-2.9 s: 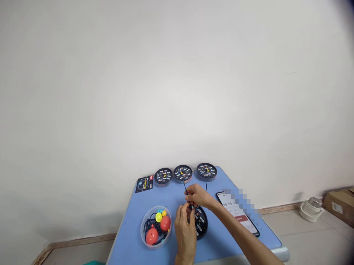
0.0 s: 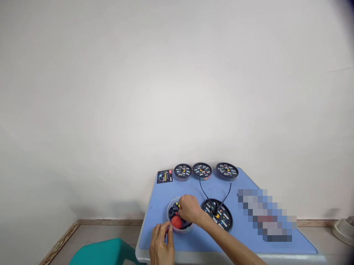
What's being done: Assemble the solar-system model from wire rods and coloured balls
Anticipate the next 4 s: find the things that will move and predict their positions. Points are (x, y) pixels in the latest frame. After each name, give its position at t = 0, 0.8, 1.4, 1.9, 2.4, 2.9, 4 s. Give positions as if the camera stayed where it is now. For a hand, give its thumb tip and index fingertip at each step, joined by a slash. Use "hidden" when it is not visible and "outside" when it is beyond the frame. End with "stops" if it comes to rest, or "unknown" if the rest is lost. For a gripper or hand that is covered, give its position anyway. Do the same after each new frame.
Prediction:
curved black wire rod: hidden (210, 237) (218, 247) (209, 245) (205, 242) (210, 240) (206, 227)
small black connector piece: hidden hidden hidden hidden hidden (175, 198) (196, 226)
left hand: (170, 225)/(171, 223) (170, 205)/(175, 209) (167, 199)/(171, 203) (173, 207)/(181, 205) (170, 202)/(175, 208) (171, 199)/(173, 203) (192, 232)/(195, 223)
right hand: (177, 207)/(179, 207) (209, 228)/(210, 235) (214, 234)/(217, 245) (204, 232)/(209, 244) (200, 233)/(204, 242) (205, 230)/(209, 241) (206, 218)/(208, 223)

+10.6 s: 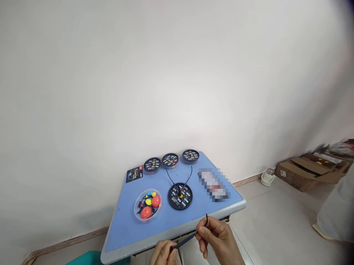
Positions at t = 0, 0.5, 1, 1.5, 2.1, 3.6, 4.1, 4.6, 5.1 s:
curved black wire rod: (194, 235) (193, 234) (202, 216) (197, 188) (193, 189) (191, 188) (192, 192) (192, 190) hidden
small black connector piece: hidden hidden (182, 224) (176, 186) (178, 185) hidden hidden hidden hidden
right hand: (198, 222)/(199, 235) (195, 222)/(198, 236) (191, 219)/(190, 220) (186, 184)/(187, 185) (182, 192)/(182, 197) (185, 187)/(181, 188) (186, 191)/(182, 194) (185, 189)/(182, 192) (186, 187)/(184, 190)

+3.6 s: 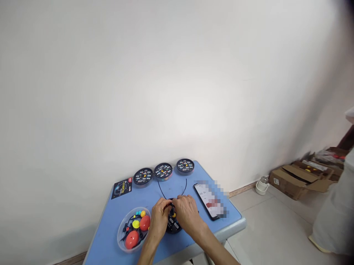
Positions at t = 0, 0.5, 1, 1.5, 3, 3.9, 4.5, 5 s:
curved black wire rod: (186, 205) (187, 209) (186, 208) hidden (185, 213) stops
curved black wire rod: hidden hidden hidden hidden hidden (132, 222) (137, 213) (147, 225)
left hand: (170, 205)/(177, 204) (169, 211)/(173, 215) (169, 211)/(176, 211) (158, 221)/(161, 214) (128, 256)/(132, 246) (131, 238)/(131, 225) (112, 239)/(116, 241) (120, 227)/(129, 227)
right hand: (179, 205)/(174, 207) (180, 210)/(175, 213) (178, 208)/(175, 211) (180, 205)/(177, 209) (139, 218)/(136, 222) (132, 227)/(134, 226) (137, 211)/(136, 218) (148, 223)/(145, 234)

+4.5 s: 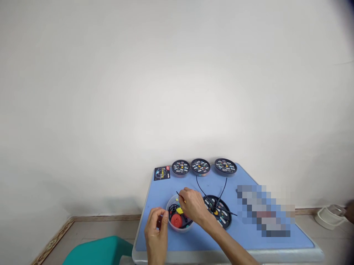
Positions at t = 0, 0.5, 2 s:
curved black wire rod: (181, 197) (195, 210) (233, 246)
left hand: (167, 211)/(168, 215) (167, 204)/(173, 207) (193, 210)/(189, 216)
right hand: (182, 195)/(180, 201) (196, 209)/(193, 218) (229, 226)/(224, 240)

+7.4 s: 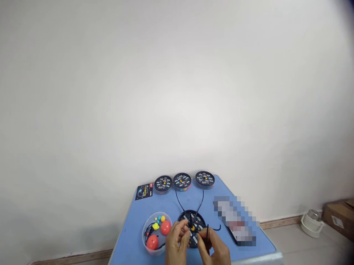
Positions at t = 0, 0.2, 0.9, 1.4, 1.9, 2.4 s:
curved black wire rod: (206, 233) (200, 219) (191, 217) (191, 220) stops
left hand: (189, 229)/(189, 221) (185, 214)/(187, 213) (189, 211)/(195, 211) (189, 215)/(196, 214) (189, 216)/(195, 214) (190, 215)/(192, 217)
right hand: (197, 234)/(198, 242) (195, 218)/(195, 225) (192, 214)/(189, 223) (191, 223)/(187, 221) (195, 212)/(188, 214) (196, 214)/(188, 219)

